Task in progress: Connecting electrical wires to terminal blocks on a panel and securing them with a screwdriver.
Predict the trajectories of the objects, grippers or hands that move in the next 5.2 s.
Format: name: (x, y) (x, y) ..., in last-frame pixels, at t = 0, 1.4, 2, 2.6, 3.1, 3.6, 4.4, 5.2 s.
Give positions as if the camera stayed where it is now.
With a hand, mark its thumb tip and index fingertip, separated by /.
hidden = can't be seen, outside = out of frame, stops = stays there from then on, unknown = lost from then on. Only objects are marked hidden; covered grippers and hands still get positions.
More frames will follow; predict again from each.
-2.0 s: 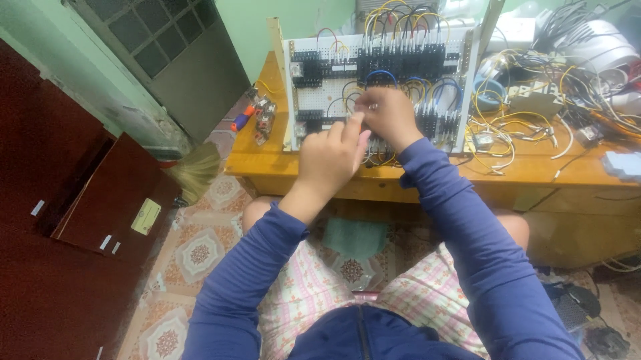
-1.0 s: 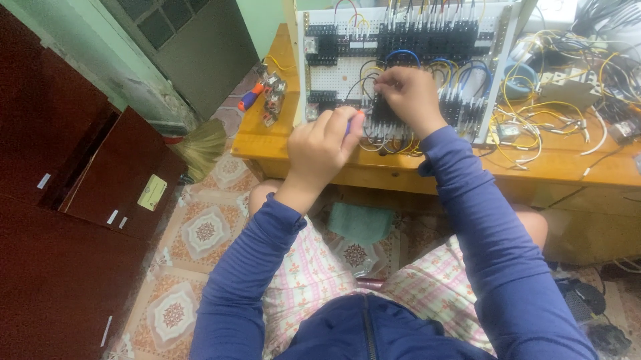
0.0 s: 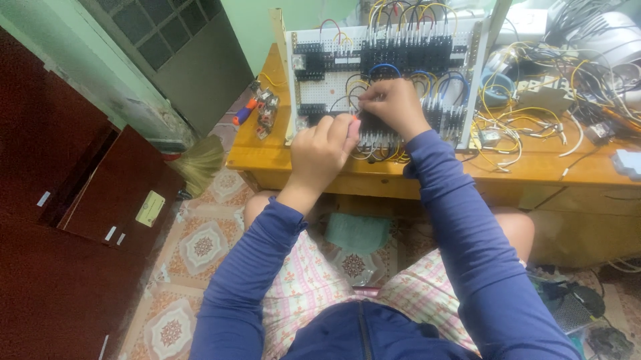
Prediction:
left hand: (358, 124)/(347, 122) (365, 130)/(368, 100) (362, 116)/(357, 92) (357, 123)/(386, 105) (365, 125)/(380, 86) (367, 112)/(361, 84) (369, 112)/(371, 86) (365, 110)/(378, 93)

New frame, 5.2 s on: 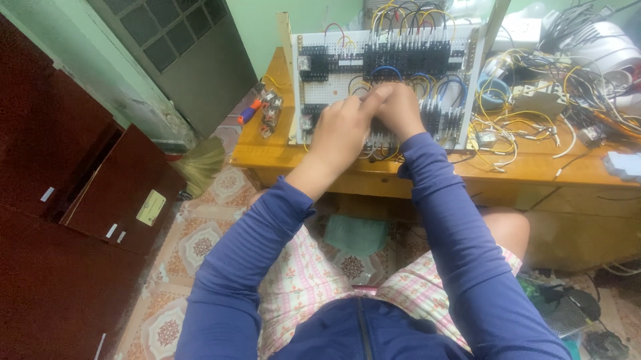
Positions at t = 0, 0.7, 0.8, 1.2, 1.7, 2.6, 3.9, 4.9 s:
orange and purple screwdriver: hidden (286, 211) (287, 221) (299, 227) (300, 227) (301, 144) (338, 124) (342, 127)
short black wire: hidden (344, 92) (344, 91) (347, 91) (353, 75) (347, 89) (356, 79) (356, 79)
left hand: (367, 111)/(379, 95) (270, 210)/(271, 209) (271, 221)/(272, 219) (289, 225)/(288, 223) (290, 226)/(289, 224) (296, 154)/(286, 143) (344, 130)/(333, 119) (351, 132)/(338, 118)
right hand: (363, 98)/(369, 98) (368, 97)/(366, 89) (367, 102)/(364, 99) (331, 112)/(334, 108) (339, 95)/(343, 94) (329, 104)/(332, 110) (349, 103)/(347, 104) (346, 104)/(345, 104)

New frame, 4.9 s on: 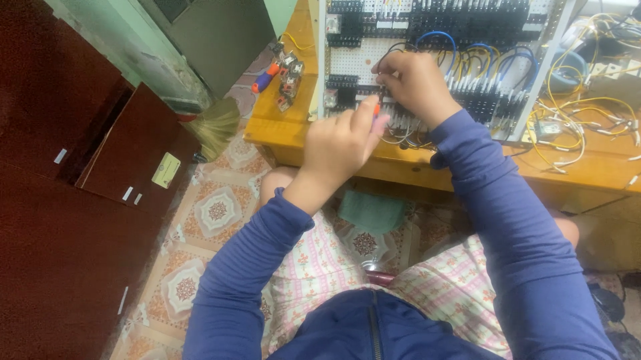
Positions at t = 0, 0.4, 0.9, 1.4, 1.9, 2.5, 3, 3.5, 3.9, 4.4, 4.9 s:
orange and purple screwdriver: (377, 110) (375, 108) hidden hidden hidden hidden (378, 99) (376, 100) (371, 101) (334, 156) (319, 220)
left hand: (387, 117)/(373, 99) (369, 121)/(376, 82) (365, 126)/(379, 90) (388, 125)/(381, 77) (375, 112)/(392, 86) (394, 112)/(388, 67) (375, 110)/(406, 88) (369, 108)/(386, 109) (369, 102)/(381, 99) (329, 168)/(335, 155) (314, 230)/(313, 223)
right hand: (380, 76)/(379, 76) (386, 74)/(380, 73) (389, 82)/(381, 73) (390, 76)/(383, 72) (390, 82)/(380, 75) (384, 78)/(384, 66) (382, 79)/(377, 70) (383, 83)/(379, 71) (385, 86)/(380, 73) (388, 117)/(389, 69) (389, 105)/(407, 56)

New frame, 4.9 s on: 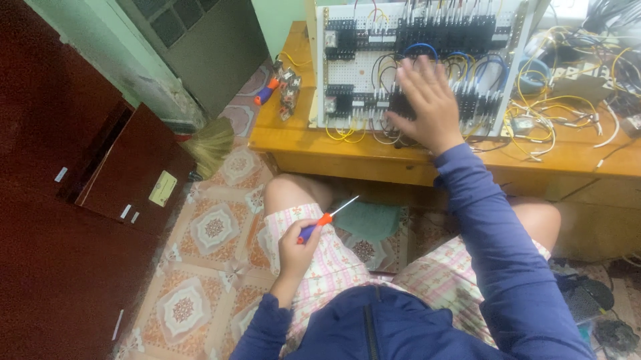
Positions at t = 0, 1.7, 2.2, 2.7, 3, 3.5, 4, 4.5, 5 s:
orange and purple screwdriver: (324, 220) (328, 236) (328, 231) (338, 233) (342, 238) (342, 239) (342, 237) (342, 237) (332, 231)
short yellow wire: hidden hidden hidden hidden (575, 105) (578, 107) (589, 101) (520, 146) (449, 193)
left hand: (319, 230)/(318, 223) (322, 234)/(318, 228) (325, 240)/(321, 235) (334, 242)/(329, 239) (337, 248)/(332, 242) (339, 249)/(334, 241) (339, 247)/(334, 241) (340, 246)/(335, 241) (323, 237)/(315, 229)

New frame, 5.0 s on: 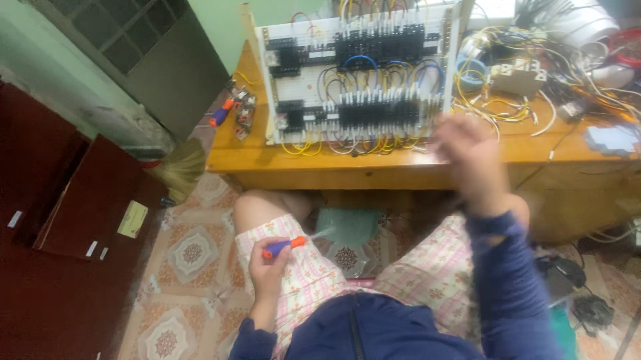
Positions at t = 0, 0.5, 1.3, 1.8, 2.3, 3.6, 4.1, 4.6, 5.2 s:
orange and purple screwdriver: (296, 242) (310, 254) (307, 269) (292, 212) (305, 126) (310, 125) stops
short yellow wire: (398, 191) (334, 246) (337, 223) (339, 79) (315, 77) (313, 77) (312, 77) (315, 75) (315, 72)
left hand: (288, 249)/(279, 242) (325, 244)/(321, 231) (331, 261)/(329, 253) (307, 214)/(298, 196) (307, 138)/(299, 127) (311, 144)/(314, 127) (327, 137)/(310, 124) (320, 135)/(307, 116) (313, 138)/(302, 110)
right hand: (436, 133)/(436, 121) (348, 249)/(343, 229) (356, 268)/(350, 255) (338, 137)/(342, 121) (323, 106)/(320, 100) stops

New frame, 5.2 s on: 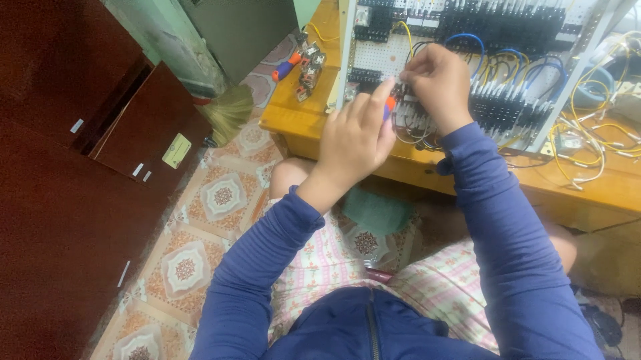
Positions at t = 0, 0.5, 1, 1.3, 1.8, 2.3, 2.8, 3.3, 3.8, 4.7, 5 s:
orange and purple screwdriver: (390, 105) (392, 105) (391, 104) (392, 103) (396, 108) (396, 103) hidden hidden hidden (295, 139) (299, 183)
left hand: (390, 116)/(390, 79) (395, 113)/(392, 78) (392, 115)/(391, 81) (393, 114)/(394, 81) (396, 122)/(402, 79) (402, 112)/(395, 86) (380, 113)/(412, 94) (389, 109)/(415, 82) (393, 109)/(404, 93) (292, 157)/(286, 147) (297, 193)/(301, 176)

